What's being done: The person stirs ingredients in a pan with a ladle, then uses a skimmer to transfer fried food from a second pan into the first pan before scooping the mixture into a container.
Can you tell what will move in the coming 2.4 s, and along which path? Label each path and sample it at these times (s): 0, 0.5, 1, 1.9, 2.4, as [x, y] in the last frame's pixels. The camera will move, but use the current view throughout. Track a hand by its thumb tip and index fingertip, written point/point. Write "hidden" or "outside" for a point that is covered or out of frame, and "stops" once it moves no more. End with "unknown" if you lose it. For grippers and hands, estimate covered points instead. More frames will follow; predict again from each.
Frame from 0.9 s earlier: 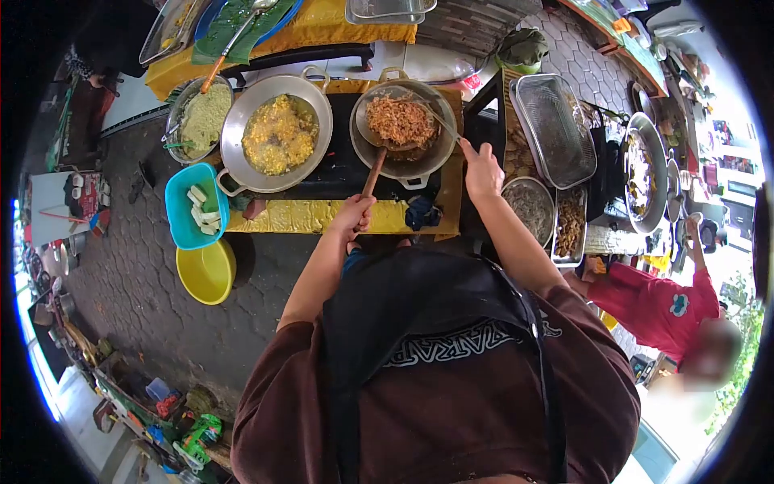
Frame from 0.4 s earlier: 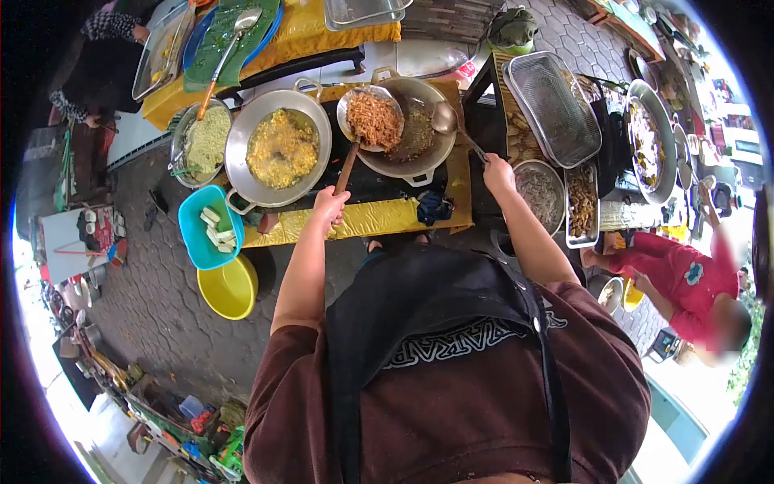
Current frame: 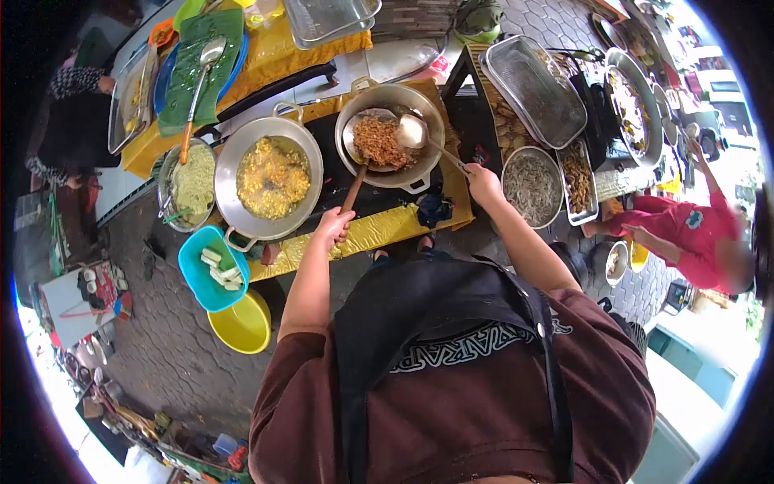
wooden-handled skimmer with fried food: [373, 150] [390, 142] [385, 142] [368, 136] [349, 149]
long metal ladle: [433, 144] [465, 120] [450, 138] [457, 161] [450, 154]
left hand: [356, 213]/[348, 216] [366, 219]/[368, 219] [386, 212]/[382, 216] [364, 205]/[358, 209] [326, 214]/[322, 213]
right hand: [472, 176]/[469, 169] [498, 187]/[499, 175] [465, 200]/[467, 190] [478, 219]/[481, 204] [474, 185]/[475, 183]

